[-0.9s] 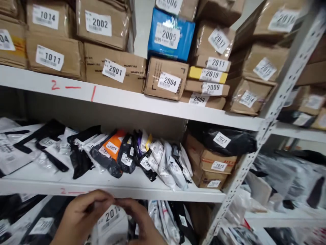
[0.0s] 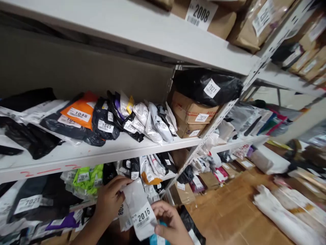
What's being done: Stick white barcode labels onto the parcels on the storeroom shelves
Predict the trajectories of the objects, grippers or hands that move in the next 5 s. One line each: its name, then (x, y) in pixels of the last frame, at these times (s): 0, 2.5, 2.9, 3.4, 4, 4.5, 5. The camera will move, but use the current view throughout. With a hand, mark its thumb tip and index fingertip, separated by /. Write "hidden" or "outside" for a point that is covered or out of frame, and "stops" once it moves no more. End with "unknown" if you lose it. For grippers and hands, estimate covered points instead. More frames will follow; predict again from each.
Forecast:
long strip of white barcode labels: (131, 202) (159, 126) (159, 127) (161, 129) (168, 134) (184, 156) (243, 222)
white barcode label 2016: (142, 218) (181, 119) (180, 117) (178, 117) (178, 117) (176, 120) (191, 121)
white barcode label 2005: hidden (175, 137) (174, 135) (173, 135) (171, 134) (195, 161) hidden
left hand: (119, 192)/(132, 183) (170, 115)/(171, 121) (174, 116)/(169, 119) (174, 114)/(167, 118) (170, 114)/(166, 118) (170, 118)/(168, 113) (209, 169)/(199, 174)
right hand: (153, 230)/(150, 215) (181, 120)/(171, 124) (181, 118)/(172, 125) (179, 118)/(173, 127) (179, 119)/(175, 129) (199, 145)/(199, 156) (268, 199)/(261, 197)

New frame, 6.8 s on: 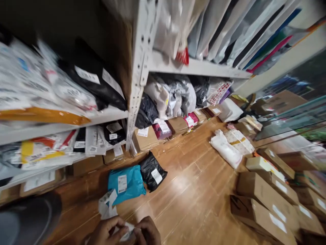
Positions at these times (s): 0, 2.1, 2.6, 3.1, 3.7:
long strip of white barcode labels: (125, 231) hidden hidden (125, 213) (127, 211)
right hand: (139, 221)/(137, 224) (161, 186)/(161, 187) (157, 184)/(158, 184) (130, 205)/(129, 206) (131, 200)/(131, 201)

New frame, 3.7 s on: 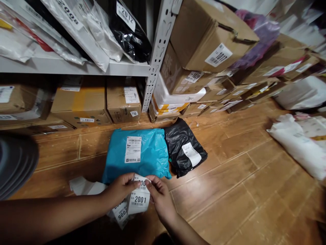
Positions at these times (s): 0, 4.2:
white barcode label 2005: (141, 182) (42, 117)

